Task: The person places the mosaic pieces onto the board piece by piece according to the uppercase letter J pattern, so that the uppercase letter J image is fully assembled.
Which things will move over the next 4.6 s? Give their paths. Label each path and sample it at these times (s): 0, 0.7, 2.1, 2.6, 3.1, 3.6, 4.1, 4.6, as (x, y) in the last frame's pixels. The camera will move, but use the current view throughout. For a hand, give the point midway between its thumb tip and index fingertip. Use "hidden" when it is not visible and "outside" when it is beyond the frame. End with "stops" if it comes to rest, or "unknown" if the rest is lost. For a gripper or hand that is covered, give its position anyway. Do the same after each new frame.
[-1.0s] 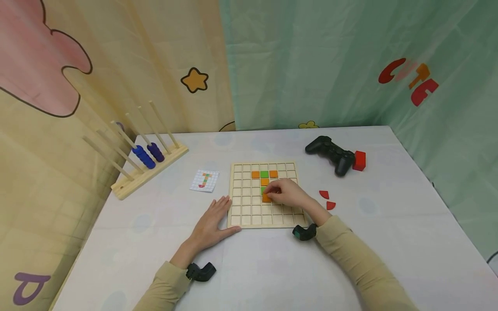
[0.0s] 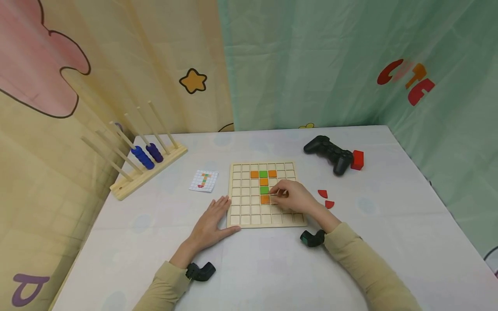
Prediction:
red quarter-circle tile: (329, 204) hidden (329, 205) (329, 206) (323, 206) (304, 196) (273, 202) (265, 210)
right hand: (270, 198) (302, 191) (326, 203) (328, 207) (323, 206) (302, 199) (272, 201) (263, 208)

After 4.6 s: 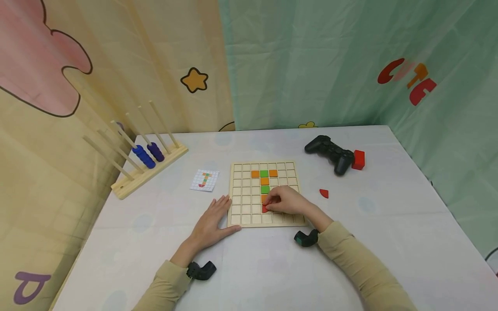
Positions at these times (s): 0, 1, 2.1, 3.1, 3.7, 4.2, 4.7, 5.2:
red quarter-circle tile: (324, 193) hidden (323, 192) (309, 190) (285, 195) (263, 201) (256, 208) (256, 208)
right hand: (264, 208) (308, 189) (320, 191) (309, 192) (285, 193) (262, 200) (255, 207) (254, 210)

